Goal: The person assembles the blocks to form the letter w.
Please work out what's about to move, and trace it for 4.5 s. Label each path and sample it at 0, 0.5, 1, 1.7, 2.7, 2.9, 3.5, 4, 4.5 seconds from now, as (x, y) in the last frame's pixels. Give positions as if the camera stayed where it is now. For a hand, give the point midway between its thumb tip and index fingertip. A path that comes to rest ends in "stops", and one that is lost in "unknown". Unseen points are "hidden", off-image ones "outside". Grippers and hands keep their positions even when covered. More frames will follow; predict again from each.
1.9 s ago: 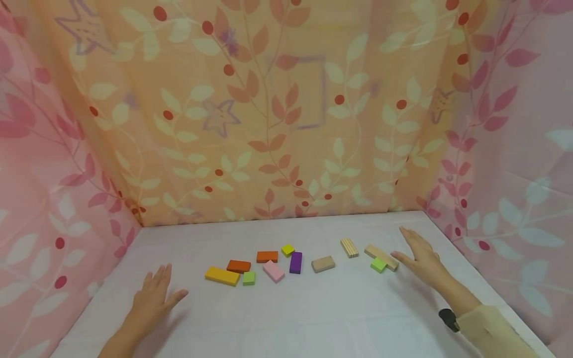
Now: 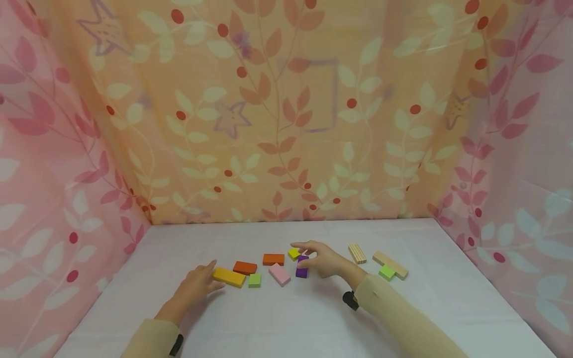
orange rectangular block: (244, 267) (244, 267) (244, 267) (251, 272) (245, 267) (239, 278) (252, 275) (256, 259) (248, 270)
left hand: (218, 275) (223, 278) (222, 278) (222, 278) (222, 279) (222, 279) (222, 279) (220, 290) (224, 293)
right hand: (293, 256) (255, 262) (245, 270) (251, 269) (246, 276) (240, 288) (253, 279) (258, 256) (247, 268)

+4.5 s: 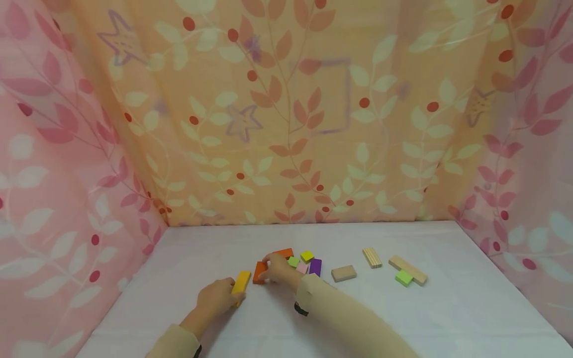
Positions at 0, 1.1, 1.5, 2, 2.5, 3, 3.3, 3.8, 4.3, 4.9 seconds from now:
long yellow block: (240, 286) (264, 297) stops
left hand: (237, 295) (267, 309) (270, 309) (268, 310) (264, 301) (256, 282) stops
right hand: (260, 270) (259, 267) (258, 269) (258, 269) (259, 265) (278, 263) (297, 264) (298, 269) (298, 272) (297, 267)

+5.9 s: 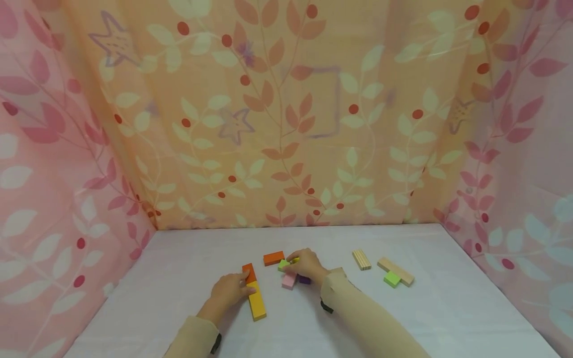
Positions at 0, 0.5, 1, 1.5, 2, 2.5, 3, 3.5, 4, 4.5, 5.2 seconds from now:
small light green block: (284, 266) (284, 265) (285, 265) (287, 261) (281, 290) (277, 314) (274, 318) stops
right hand: (283, 266) (283, 269) (284, 270) (285, 266) (279, 295) (276, 319) (274, 322) (272, 324) (272, 322) (272, 321) (290, 275)

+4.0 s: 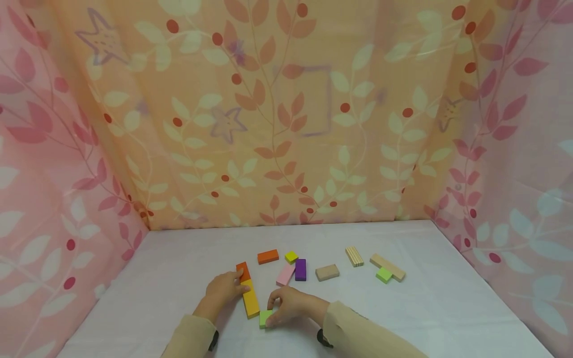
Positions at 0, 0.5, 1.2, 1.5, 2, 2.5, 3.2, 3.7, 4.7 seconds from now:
pink rectangular block: (286, 274) (286, 274) (286, 274) (285, 276) (284, 276) (282, 291) (281, 297) stops
right hand: (266, 320) (266, 319) (283, 273) (285, 276) (284, 280) (281, 293) (280, 286) (280, 301) (279, 306)

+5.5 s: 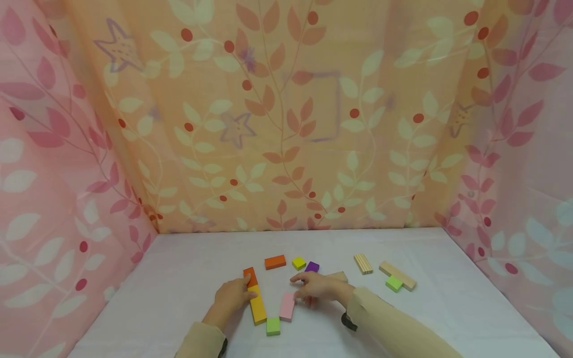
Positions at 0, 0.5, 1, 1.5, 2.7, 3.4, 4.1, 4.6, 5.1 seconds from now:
orange rectangular block: (275, 262) (275, 262) (275, 262) (276, 263) (295, 278) stops
purple rectangular block: (312, 267) (315, 256) stops
left hand: (251, 289) (251, 289) (251, 289) (250, 289) (251, 289) (251, 289) (250, 290) (266, 284) (291, 296)
right hand: (290, 292) (293, 271) (281, 262) (281, 267) (295, 272) (293, 280) (295, 279) (304, 256) (301, 255)

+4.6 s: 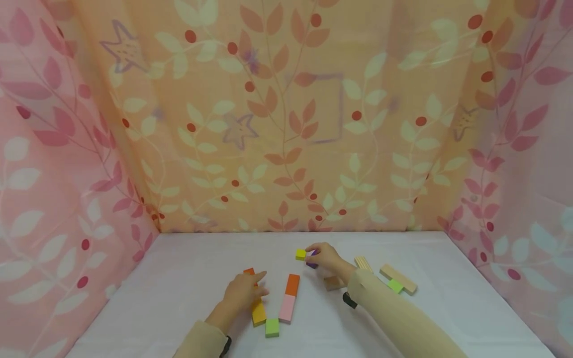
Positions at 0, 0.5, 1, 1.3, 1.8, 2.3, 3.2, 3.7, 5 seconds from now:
small yellow block: (301, 255) (301, 255) (300, 255) (301, 260) (305, 270) stops
left hand: (266, 286) (291, 298) stops
right hand: (305, 258) (302, 257) (301, 259) (302, 264) (305, 273) (305, 276) (313, 264) (317, 257) (323, 264)

